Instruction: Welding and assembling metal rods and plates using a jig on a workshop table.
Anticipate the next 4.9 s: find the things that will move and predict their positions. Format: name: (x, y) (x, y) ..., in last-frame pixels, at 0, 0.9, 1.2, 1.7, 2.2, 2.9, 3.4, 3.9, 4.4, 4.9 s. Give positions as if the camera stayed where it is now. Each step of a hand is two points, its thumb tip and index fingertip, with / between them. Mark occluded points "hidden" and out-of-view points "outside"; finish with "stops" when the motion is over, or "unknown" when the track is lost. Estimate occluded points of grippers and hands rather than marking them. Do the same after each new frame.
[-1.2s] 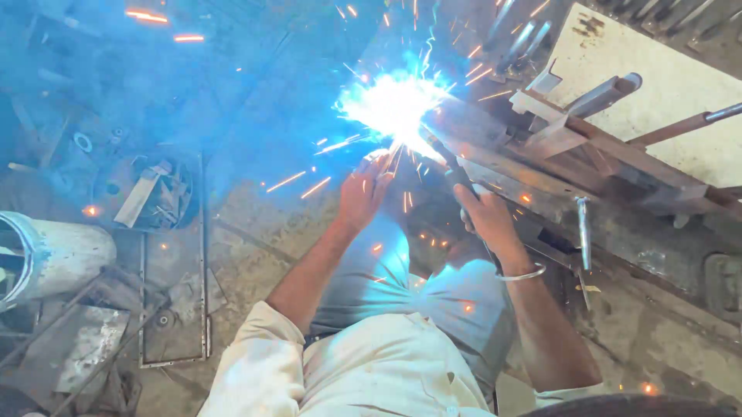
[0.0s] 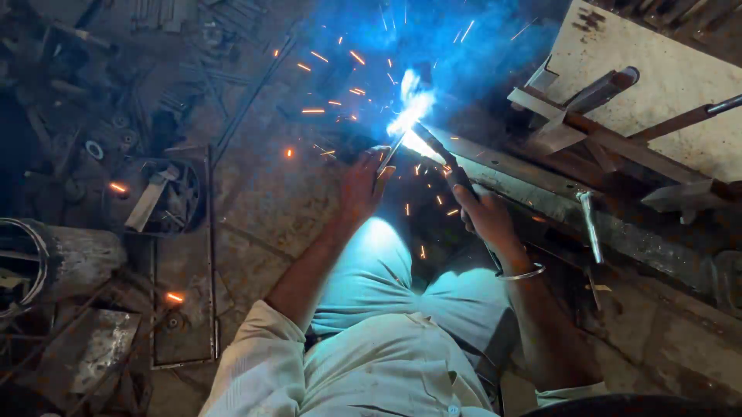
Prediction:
MIG welding torch: (456, 169) (452, 172) (450, 172) (451, 173) (449, 177) (448, 179) (447, 181) (457, 183) (547, 233) (609, 308)
left hand: (390, 168)/(387, 149) (393, 155)/(391, 138) (394, 153)/(392, 135) (395, 149)/(391, 133) (399, 147)/(395, 130) (401, 145)/(395, 130) (399, 144)/(398, 128) (400, 144)/(396, 132) (424, 104)/(415, 99) (426, 67)/(415, 76)
right hand: (457, 188)/(456, 199) (454, 188)/(455, 201) (453, 190)/(456, 205) (452, 189)/(454, 198) (451, 193)/(456, 208) (450, 196)/(456, 209) (448, 197)/(456, 212) (456, 198)/(459, 200) (537, 272)/(533, 263) (574, 337)/(572, 324)

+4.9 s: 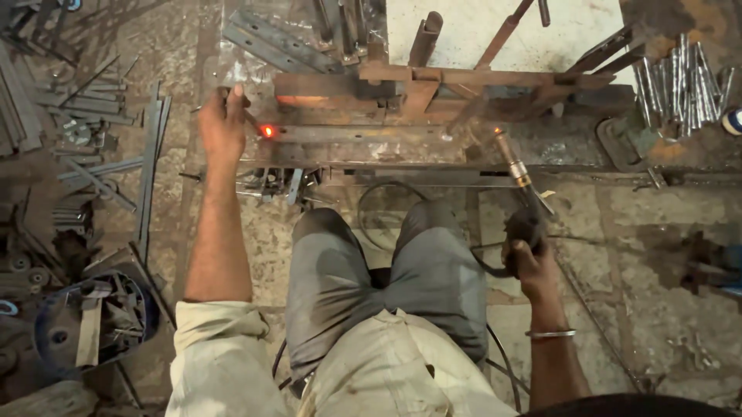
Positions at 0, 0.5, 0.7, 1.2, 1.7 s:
MIG welding torch: (529, 196) (537, 204) (541, 207) (520, 196) (513, 203)
flat metal bar with upright end rods: (357, 134) (357, 134) (357, 134) (363, 140) (479, 151)
left hand: (242, 88)/(243, 100) (317, 140)/(292, 131) (459, 154)/(445, 122) (491, 101)/(477, 117) outside
right hand: (515, 238)/(510, 227) (528, 237)/(512, 226) (533, 240)/(514, 233) (513, 230)/(500, 232) (508, 232)/(496, 233)

